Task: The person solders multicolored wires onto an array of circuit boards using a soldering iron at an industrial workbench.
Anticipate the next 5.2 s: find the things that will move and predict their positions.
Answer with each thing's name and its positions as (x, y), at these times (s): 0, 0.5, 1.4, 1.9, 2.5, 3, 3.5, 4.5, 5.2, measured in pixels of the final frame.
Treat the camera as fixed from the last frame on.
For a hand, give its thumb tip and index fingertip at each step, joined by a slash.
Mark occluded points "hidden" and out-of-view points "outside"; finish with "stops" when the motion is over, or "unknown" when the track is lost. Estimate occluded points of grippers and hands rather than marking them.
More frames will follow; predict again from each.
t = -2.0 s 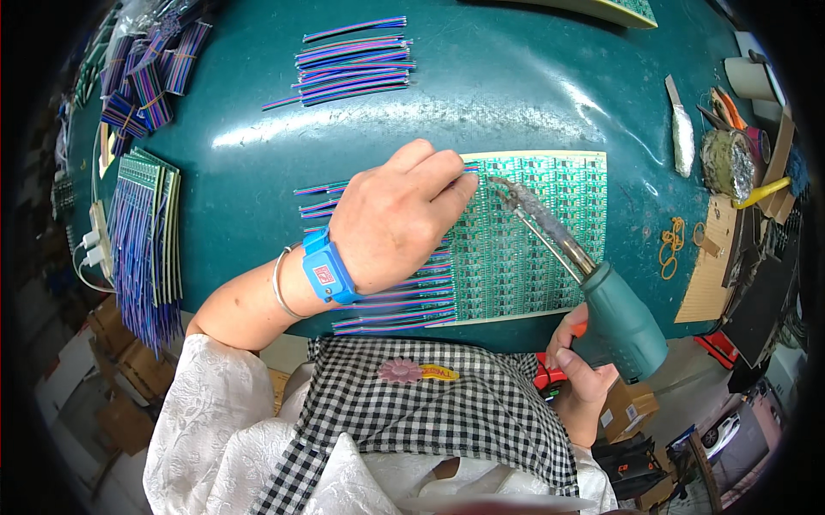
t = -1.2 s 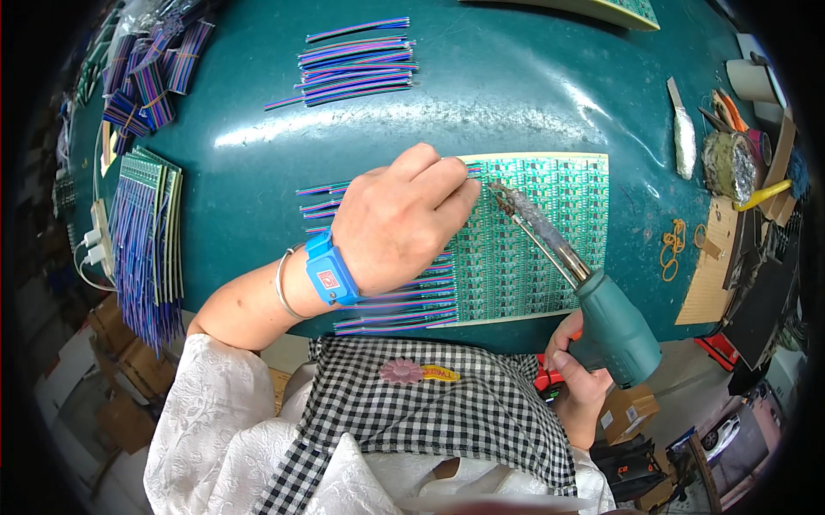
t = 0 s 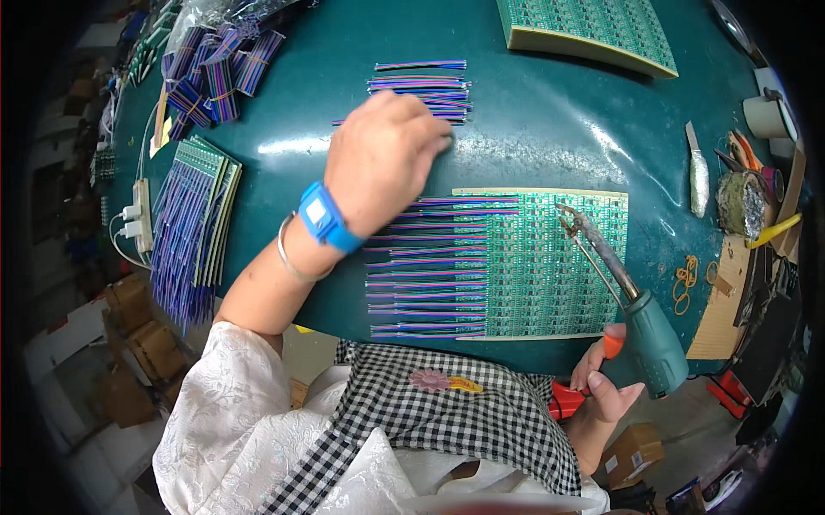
green-handled soldering gun: (641, 310) (634, 317) (608, 327) (619, 327) (605, 331) (611, 330) (607, 329) (622, 325) (603, 335)
multicolored ribbon wire: hidden (476, 154) (505, 214) (506, 215) (508, 215) (509, 215) (509, 214) hidden (513, 216)
left hand: (438, 143)/(438, 142) (456, 155)/(461, 143) (477, 233)/(511, 221) (478, 237)/(510, 222) stops
right hand: (593, 374)/(616, 318) (586, 381)/(610, 324) (565, 385)/(578, 342) (573, 383)/(590, 346) (564, 384)/(569, 373) (566, 382)/(580, 360) (565, 385)/(577, 362) (577, 383)/(597, 336) (563, 388)/(568, 376)

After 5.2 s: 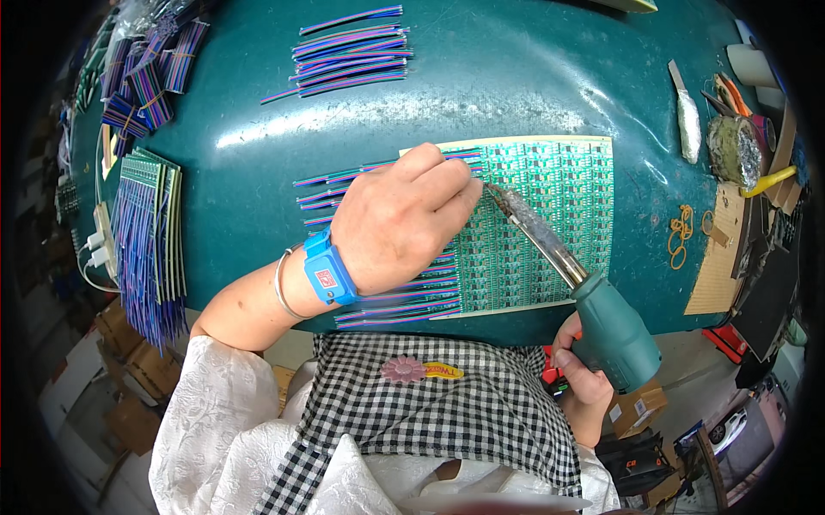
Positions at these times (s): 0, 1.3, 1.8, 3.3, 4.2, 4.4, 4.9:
green-handled soldering gun: (594, 296) (706, 295) (773, 297) (628, 279) (593, 307) (590, 305) (611, 303)
multicolored ribbon wire: hidden hidden hidden (426, 119) (470, 187) stops
multicolored ribbon wire: hidden hidden hidden (425, 102) (382, 100) stops
left hand: (444, 214)/(471, 185) (439, 211)/(478, 189) (348, 119)/(352, 109) (411, 116)/(407, 105) (451, 214)/(472, 199) (449, 215)/(473, 198) (439, 215)/(475, 195)
right hand: (556, 356)/(561, 344) (650, 360)/(667, 288) (732, 312)/(746, 276) (591, 363)/(600, 280) (543, 359)/(551, 352) (543, 357)/(551, 347) (569, 364)/(579, 330)

